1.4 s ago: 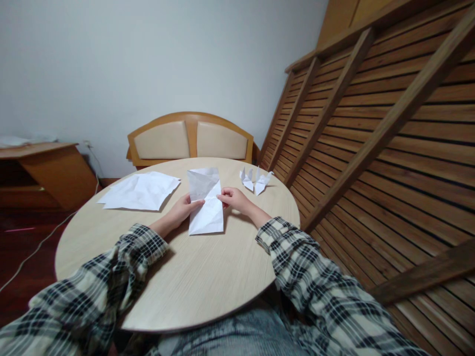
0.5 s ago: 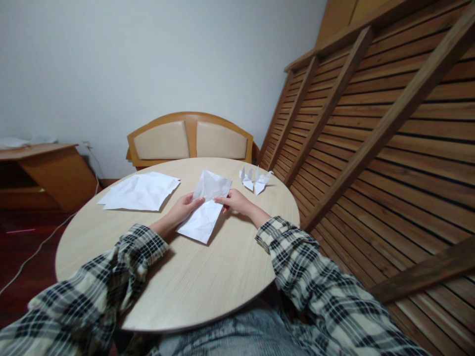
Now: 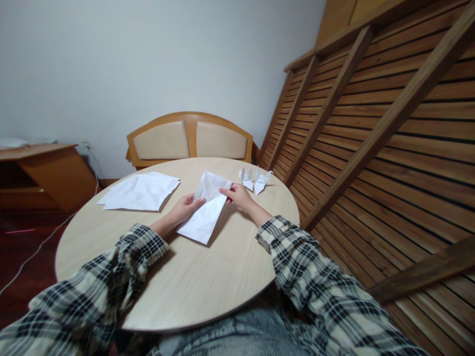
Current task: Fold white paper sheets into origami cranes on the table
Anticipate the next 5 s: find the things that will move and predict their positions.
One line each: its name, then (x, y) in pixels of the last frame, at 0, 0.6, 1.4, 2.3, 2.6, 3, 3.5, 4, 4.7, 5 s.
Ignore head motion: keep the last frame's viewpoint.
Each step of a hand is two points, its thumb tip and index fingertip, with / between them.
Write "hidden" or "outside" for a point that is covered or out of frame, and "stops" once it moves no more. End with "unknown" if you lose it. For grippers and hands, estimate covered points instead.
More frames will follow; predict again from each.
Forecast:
creased white origami paper: (206, 207) (206, 207) (204, 200) (202, 187) (200, 185) (192, 181) (179, 174) (185, 175) (198, 184) (198, 183)
left hand: (207, 201)/(208, 202) (207, 201)/(208, 202) (201, 195)/(202, 196) (200, 195)/(198, 200) (197, 193)/(194, 199) (192, 190)/(190, 196) (181, 185)/(180, 192) (186, 185)/(187, 191) (203, 198)/(203, 197) (204, 201)/(203, 202)
right hand: (217, 190)/(222, 195) (224, 178)/(229, 190) (214, 190)/(220, 203) (214, 193)/(223, 204) (214, 195)/(222, 206) (213, 199)/(219, 206) (207, 188)/(211, 194) (211, 191)/(216, 199) (216, 191)/(224, 197) (216, 193)/(224, 198)

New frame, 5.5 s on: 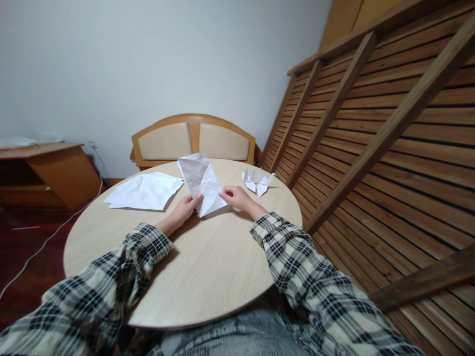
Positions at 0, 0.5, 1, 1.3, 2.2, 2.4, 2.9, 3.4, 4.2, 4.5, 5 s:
creased white origami paper: (203, 185) (204, 191) (205, 194) (206, 196) (211, 214) (214, 201) (211, 189) (201, 189) stops
left hand: (204, 196)/(203, 202) (205, 202)/(205, 207) (206, 205)/(207, 207) (201, 201)/(201, 199) (206, 208)/(210, 206) (205, 205)/(211, 200) (213, 207)/(218, 206) (201, 198)/(202, 200) (202, 201)/(202, 199) (203, 202)/(203, 202) (208, 205)/(211, 207)
right hand: (219, 193)/(228, 200) (229, 204)/(217, 187) (229, 208)/(221, 206) (231, 206)/(224, 205) (227, 203)/(226, 185) (233, 195)/(230, 184) (230, 195)/(228, 188) (221, 208)/(216, 197) (230, 210)/(219, 198) (229, 207)/(222, 198) (229, 195)/(231, 198)

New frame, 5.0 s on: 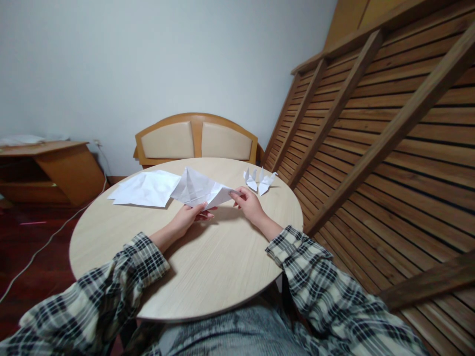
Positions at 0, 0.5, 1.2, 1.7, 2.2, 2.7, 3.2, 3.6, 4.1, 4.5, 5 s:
creased white origami paper: (200, 190) (201, 191) (200, 189) (199, 187) (194, 186) (205, 192) (212, 201) (212, 201) (224, 194) (220, 198) (194, 188)
left hand: (209, 203)/(212, 205) (210, 200)/(213, 205) (209, 202)/(211, 205) (209, 201)/(208, 207) (205, 198)/(202, 205) (208, 203)/(207, 203) (213, 211)/(211, 208) (214, 209)/(210, 213) (200, 196)/(199, 199) (206, 211)/(212, 190) (198, 193)/(204, 199)
right hand: (230, 193)/(232, 196) (230, 193)/(234, 197) (228, 197)/(231, 189) (232, 193)/(229, 189) (226, 196)/(229, 206) (221, 209)/(223, 215) (220, 209)/(220, 214) (223, 202)/(226, 211) (230, 193)/(237, 204) (225, 197)/(229, 207) (226, 199)/(227, 200)

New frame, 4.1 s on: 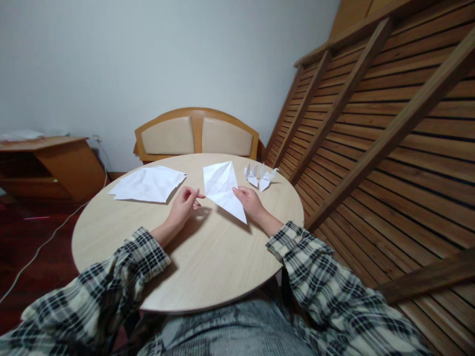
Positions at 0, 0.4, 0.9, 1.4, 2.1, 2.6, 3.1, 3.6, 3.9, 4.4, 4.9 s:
creased white origami paper: (224, 190) (221, 194) (194, 183) (197, 185) (205, 186) (207, 188) (208, 189) (208, 186) (208, 188) (207, 188) (214, 196)
left hand: (200, 191)/(199, 194) (207, 207)/(212, 186) (198, 189)/(205, 194) (201, 194)/(206, 194) (204, 193)/(215, 204) (208, 197)/(218, 209) (210, 197)/(216, 211) (210, 198)/(214, 218) (212, 201)/(215, 217) (208, 198)/(206, 203) (211, 203)/(208, 211)
right hand: (231, 189)/(237, 199) (226, 192)/(230, 203) (226, 195)/(228, 195) (227, 202)/(225, 180) (227, 194)/(227, 198) (227, 192)/(231, 198) (227, 193)/(232, 192) (228, 190)/(233, 195) (228, 190)/(234, 194) (224, 197)/(232, 199) (220, 206)/(221, 196)

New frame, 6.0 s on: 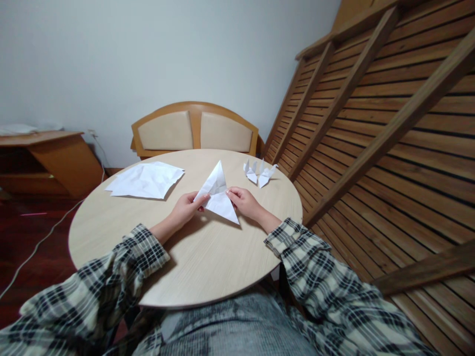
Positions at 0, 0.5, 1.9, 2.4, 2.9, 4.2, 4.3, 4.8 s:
creased white origami paper: (217, 195) (215, 193) (225, 206) (230, 193) (227, 189) (213, 198) stops
left hand: (210, 196)/(206, 206) (204, 190)/(201, 201) (213, 201)/(207, 209) (217, 204)/(213, 184) (224, 210)/(222, 183) (210, 194)/(213, 183) (212, 194)/(214, 183) (207, 192)/(213, 188)
right hand: (224, 193)/(227, 201) (225, 188)/(227, 199) (223, 208)/(219, 203) (230, 198)/(225, 190) (221, 193)/(222, 178) (229, 199)/(216, 183) (229, 199)/(216, 184) (232, 195)/(218, 187)

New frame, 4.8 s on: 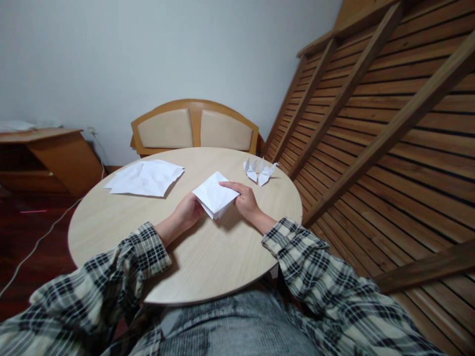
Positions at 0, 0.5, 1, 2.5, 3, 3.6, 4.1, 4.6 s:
creased white origami paper: (215, 195) (220, 192) (212, 211) (208, 218) (211, 220) (212, 199) (212, 193) (212, 187)
left hand: (207, 190)/(213, 186) (197, 188)/(202, 183) (206, 189)/(203, 197) (208, 194)/(203, 194) (209, 194)/(207, 199) (195, 181)/(199, 190) (201, 185)/(197, 194) (190, 178)/(190, 189)
right hand: (232, 193)/(218, 185) (235, 192)/(222, 186) (227, 205)/(213, 204) (214, 199)/(210, 213) (216, 193)/(212, 212) (229, 181)/(223, 201) (233, 177)/(227, 195) (234, 176)/(227, 192)

